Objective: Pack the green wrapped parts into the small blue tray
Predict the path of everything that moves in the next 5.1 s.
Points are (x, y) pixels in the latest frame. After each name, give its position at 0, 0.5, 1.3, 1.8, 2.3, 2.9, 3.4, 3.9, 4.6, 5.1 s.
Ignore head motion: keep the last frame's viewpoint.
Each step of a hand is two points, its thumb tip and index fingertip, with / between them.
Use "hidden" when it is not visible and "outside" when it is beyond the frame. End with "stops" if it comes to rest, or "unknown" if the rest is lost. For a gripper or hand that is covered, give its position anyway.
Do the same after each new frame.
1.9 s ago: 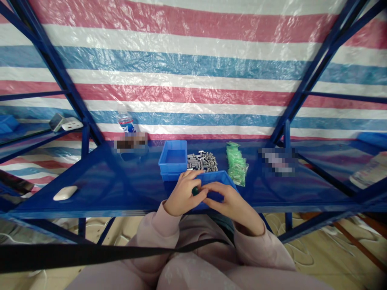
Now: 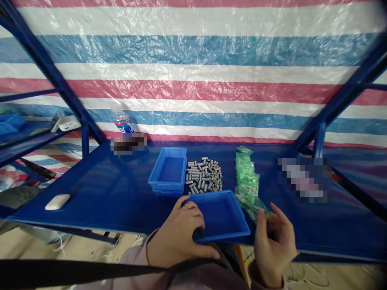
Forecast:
bunch of small green plastic packets: (197, 233) hidden hidden hidden (191, 233) (191, 227) (191, 228) (190, 231) (189, 237) (187, 236)
small green plastic packet: (256, 209) (261, 207) (266, 214) (265, 211) (232, 204) (201, 212) (194, 220) hidden hidden hidden
left hand: (219, 262)/(204, 236) (208, 243)/(204, 235) (207, 250)/(200, 241) (208, 258)/(194, 247) (201, 260)/(195, 239) (200, 254)/(196, 231) (203, 248)/(196, 222) (205, 248)/(201, 223) (210, 262)/(192, 247) (210, 266)/(193, 241)
right hand: (260, 210)/(273, 203) (265, 210)/(272, 204) (274, 218)/(278, 212) (272, 215)/(279, 208) (236, 208)/(242, 197) (208, 217)/(203, 198) (196, 224)/(193, 226) (191, 229)/(189, 238) (262, 218)/(259, 207) (244, 210)/(242, 198)

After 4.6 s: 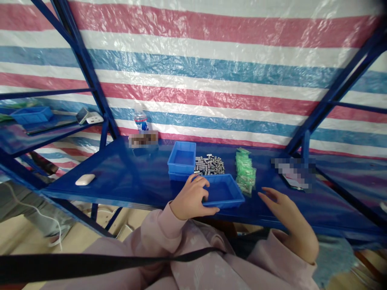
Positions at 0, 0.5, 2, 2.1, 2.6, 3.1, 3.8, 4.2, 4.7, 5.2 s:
bunch of small green plastic packets: (204, 198) (203, 195) (205, 190) (205, 191) (203, 190) (206, 189) (207, 192) (208, 188) stops
small green plastic packet: (246, 188) (245, 183) (209, 184) (208, 186) (205, 189) hidden hidden hidden hidden hidden
small green plastic packet: hidden hidden hidden hidden hidden hidden hidden hidden (246, 178) (254, 181)
left hand: (220, 213)/(206, 206) (222, 209)/(207, 201) (207, 190)/(211, 179) (209, 191)/(214, 179) (210, 192)/(213, 187) (205, 190)/(212, 191) (208, 190)/(216, 197) (208, 191)/(213, 197) (215, 194)/(212, 196) (205, 189)/(217, 187)
right hand: (259, 191)/(256, 187) (244, 188)/(243, 181) (213, 188)/(214, 191) (211, 187)/(211, 191) (211, 187)/(206, 194) (236, 182)/(232, 180) (241, 186)/(235, 178) (247, 186)/(245, 179) (245, 184)/(242, 176) (247, 185)/(258, 179)

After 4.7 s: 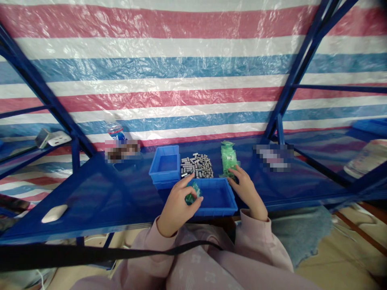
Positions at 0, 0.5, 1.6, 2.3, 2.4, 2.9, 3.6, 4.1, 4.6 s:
small green plastic packet: (230, 172) (238, 173) (212, 188) (193, 189) (193, 189) hidden hidden hidden hidden
left hand: (200, 198)/(198, 201) (190, 194)/(201, 190) (187, 191)/(194, 180) (188, 190)/(192, 179) (188, 190)/(192, 179) (192, 191)/(202, 187) (200, 192)/(203, 196) (199, 191)/(202, 196) (199, 195)/(199, 201)
right hand: (230, 178)/(227, 171) (232, 179)/(241, 171) (212, 185)/(210, 175) (197, 199)/(196, 177) (196, 200)/(195, 177) (194, 204)/(189, 197) (198, 200)/(196, 206) (195, 202)/(194, 205) (219, 183)/(215, 178)

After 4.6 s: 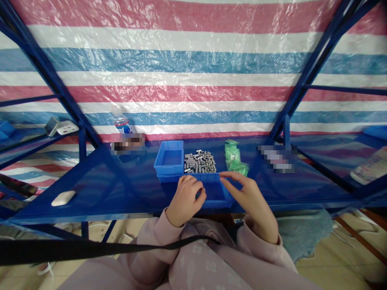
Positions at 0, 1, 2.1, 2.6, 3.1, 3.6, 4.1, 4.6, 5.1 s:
small green plastic packet: (241, 168) (240, 171) (239, 165) (219, 180) (205, 186) (203, 187) hidden hidden hidden
left hand: (203, 189)/(203, 195) (196, 190)/(204, 194) (205, 190)/(203, 196) (209, 192)/(204, 198) (205, 191)/(202, 197) (199, 189)/(203, 191) (199, 187)/(204, 177) stops
right hand: (224, 179)/(220, 174) (240, 175)/(237, 167) (244, 168)/(242, 156) (220, 179)/(218, 180) (210, 189)/(208, 188) (205, 191)/(204, 192) (202, 189)/(203, 200) (202, 190)/(198, 201) (201, 192)/(199, 197)

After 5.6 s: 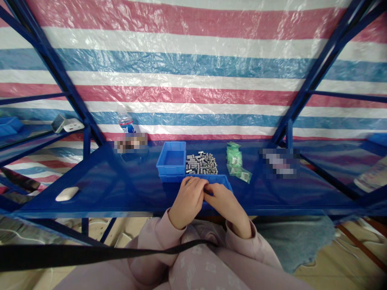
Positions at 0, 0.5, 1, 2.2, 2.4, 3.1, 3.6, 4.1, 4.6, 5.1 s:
small green plastic packet: (245, 176) (245, 176) (245, 176) (251, 169) (243, 168) (207, 183) (206, 182) hidden hidden hidden
left hand: (202, 188)/(210, 186) (203, 187)/(209, 185) (203, 188)/(208, 188) (205, 189)/(208, 193) (204, 189)/(208, 189) (204, 190)/(207, 177) (204, 191)/(211, 177) (205, 191)/(210, 179) (208, 191)/(207, 191) (210, 191)/(209, 196)
right hand: (204, 192)/(201, 197) (206, 192)/(201, 194) (206, 191)/(198, 193) (252, 172)/(249, 166) (242, 172)/(241, 165) (208, 188)/(209, 188) (206, 185)/(209, 186) (205, 183)/(199, 184) (209, 186)/(201, 189) (233, 179)/(229, 170)

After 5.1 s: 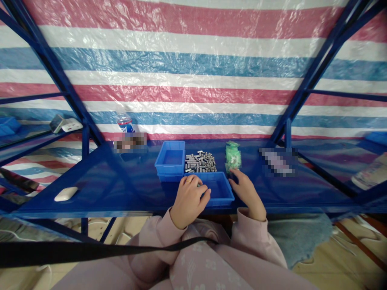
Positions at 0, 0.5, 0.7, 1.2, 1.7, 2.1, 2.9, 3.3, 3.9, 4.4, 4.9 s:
small green plastic packet: (233, 169) (232, 171) (231, 172) (234, 169) (215, 175) (205, 184) hidden hidden hidden hidden hidden
left hand: (209, 190)/(208, 195) (209, 190)/(207, 194) (209, 190)/(207, 194) (208, 190)/(207, 193) (209, 190)/(206, 193) (207, 190)/(206, 191) (203, 192)/(212, 176) (205, 191)/(212, 176) (205, 191)/(208, 190) (207, 189)/(208, 189) (205, 190)/(206, 193)
right hand: (232, 178)/(228, 169) (229, 178)/(232, 169) (228, 178)/(231, 170) (233, 173)/(233, 172) (220, 177)/(217, 178) (209, 184)/(204, 182) (208, 188)/(202, 186) (209, 188)/(203, 185) (210, 188)/(208, 192) (210, 188)/(206, 192) (235, 171)/(234, 161)

